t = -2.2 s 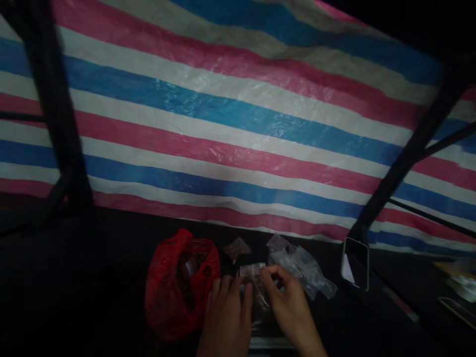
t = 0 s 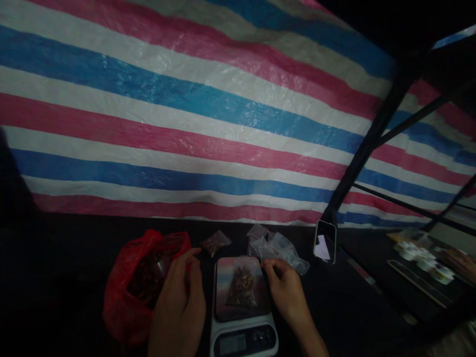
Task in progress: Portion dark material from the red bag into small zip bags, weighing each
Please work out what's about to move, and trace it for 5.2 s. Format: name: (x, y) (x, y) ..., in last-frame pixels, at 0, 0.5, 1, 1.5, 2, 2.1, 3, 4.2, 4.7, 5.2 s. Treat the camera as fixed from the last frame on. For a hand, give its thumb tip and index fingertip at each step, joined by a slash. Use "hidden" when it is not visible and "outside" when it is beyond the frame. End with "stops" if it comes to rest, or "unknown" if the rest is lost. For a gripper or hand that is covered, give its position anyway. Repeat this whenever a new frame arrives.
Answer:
small zip bag of dark material: (242, 286) (242, 285) (207, 266) (199, 267) (208, 272) (209, 274) (195, 243) stops
small clear zip bag: hidden hidden hidden hidden hidden hidden hidden (182, 274) (155, 318) (119, 288)
red plastic bag: (141, 285) (141, 285) (141, 285) (141, 285) (141, 285) (141, 285) (141, 285) (141, 285) (141, 285) (145, 295)
left hand: (195, 260)/(200, 252) (193, 261)/(199, 255) (197, 260)/(203, 252) (194, 256)/(200, 259) (206, 258)/(210, 260) (208, 258)/(211, 261) (161, 250)/(170, 244) (181, 255)/(201, 257) (177, 336)/(186, 277) (136, 276)/(137, 275)
right hand: (263, 256)/(257, 268) (253, 261)/(251, 273) (217, 246)/(218, 254) (209, 252)/(211, 262) (212, 256)/(211, 260) (211, 257)/(210, 265) (199, 228)/(206, 223) (192, 273)/(185, 266) (156, 301)/(130, 317) (153, 275)/(158, 259)

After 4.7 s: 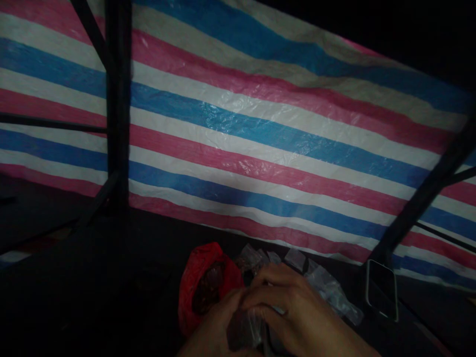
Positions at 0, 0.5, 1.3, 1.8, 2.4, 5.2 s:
small clear zip bag: (247, 325) (196, 286) (178, 278) (179, 274) (184, 261) (201, 300)
red plastic bag: (207, 288) (211, 299) (213, 288) (215, 289) (216, 289) (207, 279)
small clear plastic scoop cup: (214, 275) hidden hidden hidden hidden (224, 273)
left hand: (272, 350)/(259, 292) (210, 279)/(206, 277) (196, 267)/(192, 275) (199, 262)/(198, 267) (199, 248)/(205, 253) (217, 283)/(220, 287)
right hand: (247, 309)/(232, 318) (217, 281)/(218, 266) (256, 276)/(235, 277) (223, 278)/(223, 269) (227, 276)/(216, 267) (225, 288)/(211, 276)

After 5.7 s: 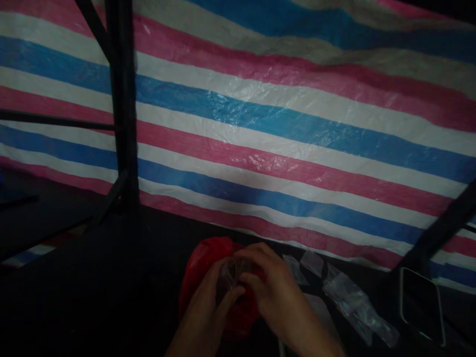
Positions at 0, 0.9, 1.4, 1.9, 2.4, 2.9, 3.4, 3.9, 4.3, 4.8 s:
small clear zip bag: (229, 279) (219, 279) (193, 280) (206, 280) (227, 283) (189, 276) (186, 275) (195, 286) (201, 271) (223, 280)
small clear plastic scoop cup: (241, 268) (249, 261) (229, 278) (233, 268) (237, 270) (237, 273) (223, 275) (227, 278) (233, 270) (235, 271)
left hand: (238, 280)/(236, 260) (225, 273)/(222, 255) (213, 270)/(206, 263) (222, 271)/(213, 263) (238, 276)/(231, 263) (211, 266)/(202, 264) (201, 267)/(199, 269) (201, 264)/(197, 262) (221, 263)/(215, 264) (235, 275)/(229, 260)
right hand: (249, 277)/(229, 262) (252, 268)/(237, 254) (235, 289)/(217, 275) (238, 274)/(228, 263) (251, 276)/(218, 265) (248, 280)/(229, 272) (231, 281)/(216, 271) (228, 291)/(219, 279) (238, 279)/(233, 265) (247, 274)/(223, 265)

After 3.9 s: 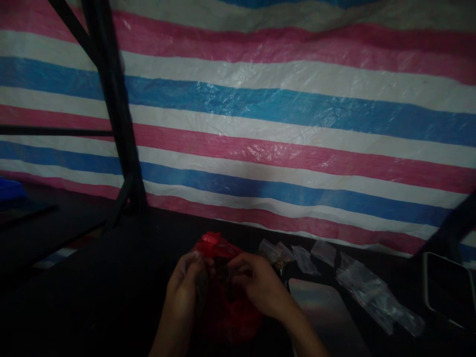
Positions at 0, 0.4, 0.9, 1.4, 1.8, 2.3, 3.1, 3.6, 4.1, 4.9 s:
small clear zip bag: (201, 280) (204, 265) (229, 273) (192, 270) (194, 267) (235, 277) (234, 265) (234, 275) (238, 290) (241, 291)
left hand: (204, 258)/(202, 256) (223, 256)/(218, 257) (240, 267)/(234, 253) (213, 248)/(209, 252) (213, 248)/(210, 254) (243, 277)/(235, 251) (239, 279)/(230, 254) (240, 274)/(235, 268) (239, 282)/(232, 281) (230, 289)/(234, 282)
right hand: (235, 283)/(225, 271) (242, 271)/(237, 257) (251, 265)/(226, 259) (245, 270)/(227, 261) (244, 277)/(225, 268) (249, 286)/(240, 291) (249, 252)/(246, 256) (240, 255)/(239, 252) (237, 265)/(231, 265) (235, 266)/(230, 267)

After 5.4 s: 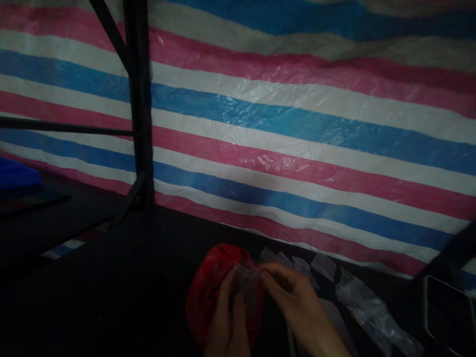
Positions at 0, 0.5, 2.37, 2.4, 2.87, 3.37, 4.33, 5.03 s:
small clear zip bag: (248, 289) (337, 327) (332, 335) (323, 337) (238, 301) (228, 292) (221, 289) (312, 326)
right hand: (257, 271)/(252, 277) (335, 289)/(336, 316) (318, 292)/(311, 299) (310, 289)/(303, 295) (235, 263)/(230, 262) (233, 261)/(227, 261) (229, 257)/(231, 247) (335, 295)/(326, 278)

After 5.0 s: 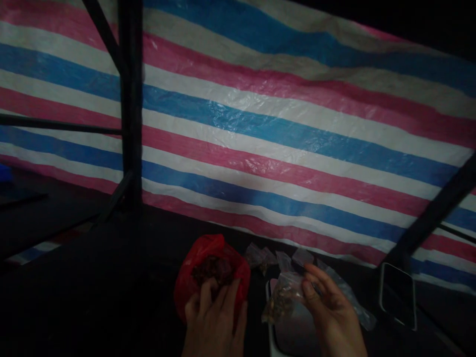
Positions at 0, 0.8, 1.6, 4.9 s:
small clear zip bag: (283, 298) (312, 320) (316, 319) hidden
left hand: (234, 303)/(241, 282) (268, 320)/(269, 281) (275, 327)/(291, 319) unknown
right hand: (304, 276)/(301, 265) (316, 288)/(311, 285) (331, 297)/(322, 292) (232, 292)/(211, 287)

